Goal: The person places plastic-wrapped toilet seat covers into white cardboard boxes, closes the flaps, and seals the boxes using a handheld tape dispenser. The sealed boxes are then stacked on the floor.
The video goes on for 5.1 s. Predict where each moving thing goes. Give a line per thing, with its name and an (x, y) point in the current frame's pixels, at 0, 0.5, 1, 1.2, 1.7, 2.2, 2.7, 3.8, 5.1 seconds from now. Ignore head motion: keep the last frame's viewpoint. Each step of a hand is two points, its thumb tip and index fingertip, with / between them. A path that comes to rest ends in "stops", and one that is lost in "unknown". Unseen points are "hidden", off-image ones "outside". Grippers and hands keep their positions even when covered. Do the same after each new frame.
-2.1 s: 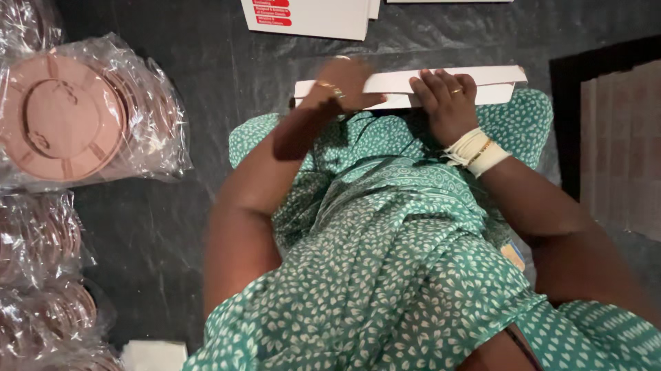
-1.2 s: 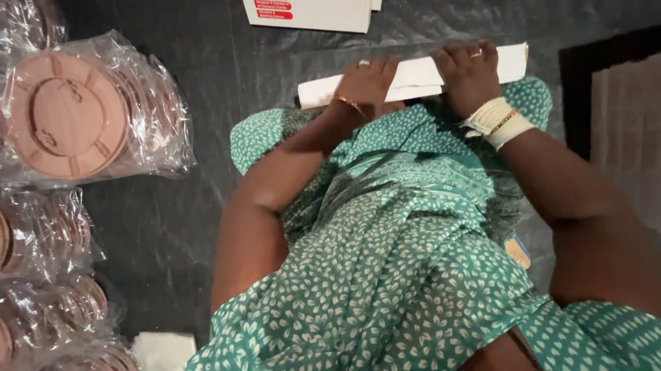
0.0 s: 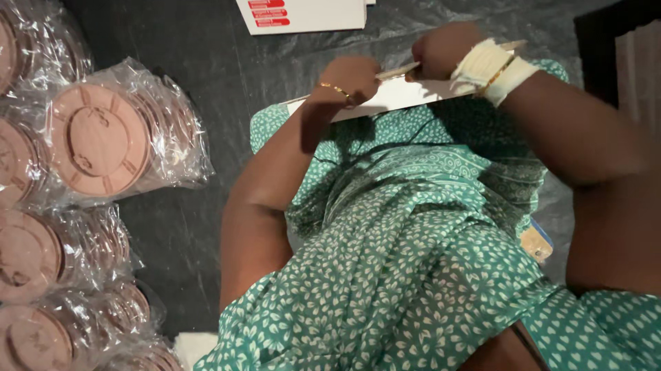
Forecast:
white toilet seat cover box: (405, 91) (400, 91) (401, 89) (407, 75) (386, 59) (404, 57) (399, 61) (373, 58) (383, 62)
red tape dispenser: (501, 77) (501, 77) (501, 77) (501, 77) (501, 77) (495, 71) (483, 68) (501, 48) (501, 48)
left hand: (374, 82)/(370, 82) (389, 117)/(373, 89) (389, 112)/(381, 70) (396, 84)/(406, 42) (385, 77)/(389, 34) (393, 83)/(395, 36) (387, 94)/(394, 42) (384, 81)/(390, 34) (403, 71)/(404, 27)
right hand: (411, 79)/(426, 65) (413, 102)/(410, 77) (404, 103)/(415, 65) (407, 88)/(421, 49) (537, 75)/(543, 66) (503, 91)/(512, 95) (478, 102)/(485, 106) (457, 39)/(448, 53) (554, 56)/(553, 50)

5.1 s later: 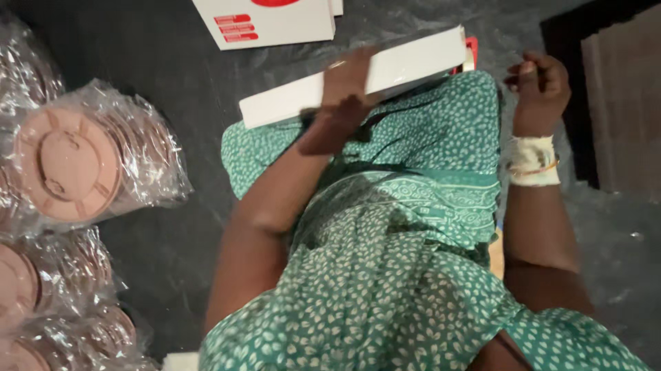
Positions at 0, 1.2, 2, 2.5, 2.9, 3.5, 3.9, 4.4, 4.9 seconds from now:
white toilet seat cover box: (355, 80) (375, 94) (426, 61) (407, 64) (392, 74) (391, 77) (315, 92) (318, 100) outside
left hand: (377, 88)/(373, 44) (321, 137)/(296, 104) (345, 101)/(337, 67) (349, 113)/(337, 64) (325, 114)/(309, 74) (321, 117)/(308, 82) (222, 135)/(206, 113) (228, 151)/(195, 130) (326, 85)/(309, 55)
right hand: (529, 64)/(529, 57) (484, 104)/(484, 110) (349, 94)/(346, 111) (349, 112)/(347, 120) (351, 134)/(348, 117) (349, 96)/(354, 34) (404, 88)/(424, 47) (376, 97)/(375, 58) outside

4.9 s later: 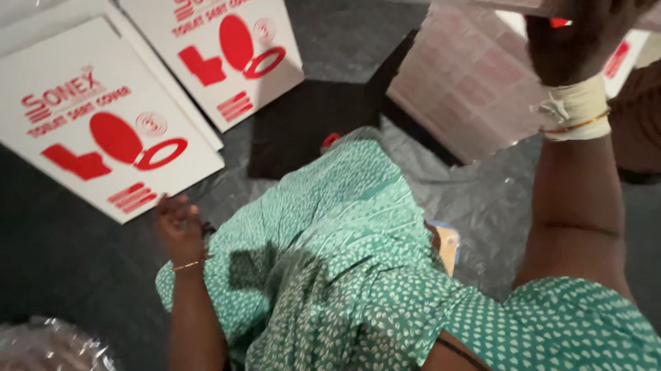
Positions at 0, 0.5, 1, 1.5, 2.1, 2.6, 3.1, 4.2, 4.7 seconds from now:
white toilet seat cover box: (599, 26) (616, 15) (621, 6) (627, 10) hidden hidden hidden hidden hidden
white toilet seat cover box: (103, 124) (103, 124) (103, 124) (103, 124) (103, 124) (143, 117) (193, 167) (288, 190) (277, 186)
left hand: (195, 210)/(169, 196) (248, 190)/(232, 170) (256, 195)/(232, 167) (254, 198)/(231, 168) (287, 161)/(268, 146) (293, 180)/(280, 157) (191, 191)/(173, 201) (241, 235)/(199, 230) (225, 233)/(208, 227)
right hand: (571, 3)/outside (558, 79)/(577, 56) (630, 64)/outside outside (410, 62)/(411, 54) (179, 48)/(149, 2) (256, 141)/(263, 127) (325, 185)/(322, 173) (310, 156)/(310, 146)

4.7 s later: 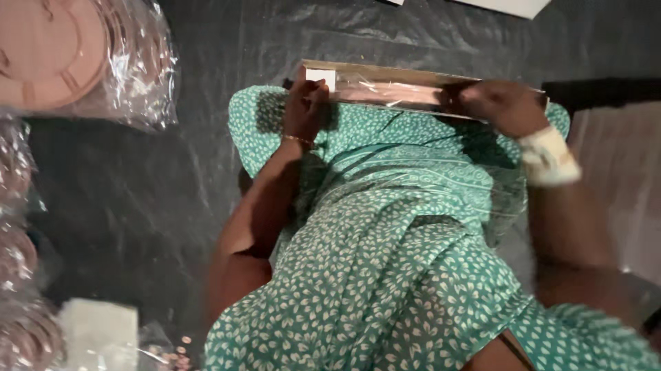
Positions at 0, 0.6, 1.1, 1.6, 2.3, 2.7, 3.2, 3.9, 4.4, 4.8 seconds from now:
white toilet seat cover box: (421, 91) (421, 92) (424, 93) (417, 77) (409, 57) (402, 77) (402, 54) (402, 69) (405, 54) (432, 57)
red tape dispenser: (503, 97) (503, 97) (503, 97) (503, 97) (503, 97) (503, 97) (503, 97) (511, 99) (545, 112) (545, 112)
left hand: (326, 87)/(314, 67) (315, 104)/(315, 86) (328, 69)/(302, 59) (333, 57)/(310, 43) (405, 81)/(407, 30) (393, 92)/(404, 44) (424, 70)/(445, 13) (450, 67)/(454, 12) (456, 54)/outside (453, 80)/(467, 16)
right hand: (478, 92)/(481, 83) (535, 120)/(537, 99) (508, 95)/(553, 72) (426, 98)/(430, 42) (436, 81)/(451, 40) (435, 89)/(458, 44) unknown

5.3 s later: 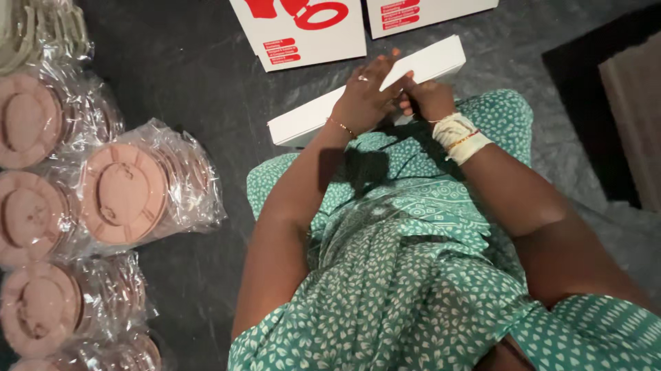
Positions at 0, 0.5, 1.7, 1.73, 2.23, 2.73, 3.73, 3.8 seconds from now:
white toilet seat cover box: (367, 95) (360, 94) (369, 96) (369, 96) (368, 91) (375, 83) (418, 66) (419, 67)
left hand: (397, 102)/(409, 65) (412, 89)/(399, 40) (344, 143)/(308, 121) (343, 141)/(307, 120) (343, 140)/(308, 118) (355, 129)/(322, 101) (378, 124)/(369, 79) (379, 118)/(366, 75)
right hand: (404, 82)/(404, 98) (417, 109)/(420, 91) (509, 161)/(508, 165) (509, 162)/(509, 167) (509, 175)/(514, 177) (561, 92)/(564, 94) (377, 110)/(374, 119) (377, 112)/(373, 119)

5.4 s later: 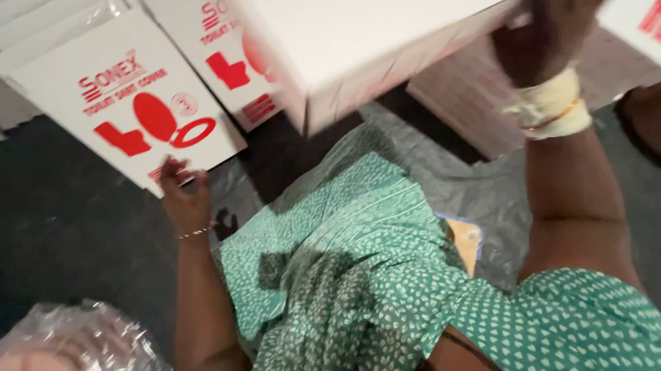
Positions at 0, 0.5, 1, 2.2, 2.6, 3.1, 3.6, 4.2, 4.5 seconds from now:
white toilet seat cover box: (222, 57) (222, 57) (222, 57) (312, 173) (256, 198) (262, 194) (275, 184) (277, 203) (272, 205)
left hand: (203, 171)/(170, 158) (256, 182)/(242, 171) (277, 165)/(278, 162) (263, 196)/(241, 182) (221, 231)/(196, 235) (229, 231)/(211, 227) (233, 209)/(218, 210) (285, 235)/(265, 204) (301, 200)/(280, 173)

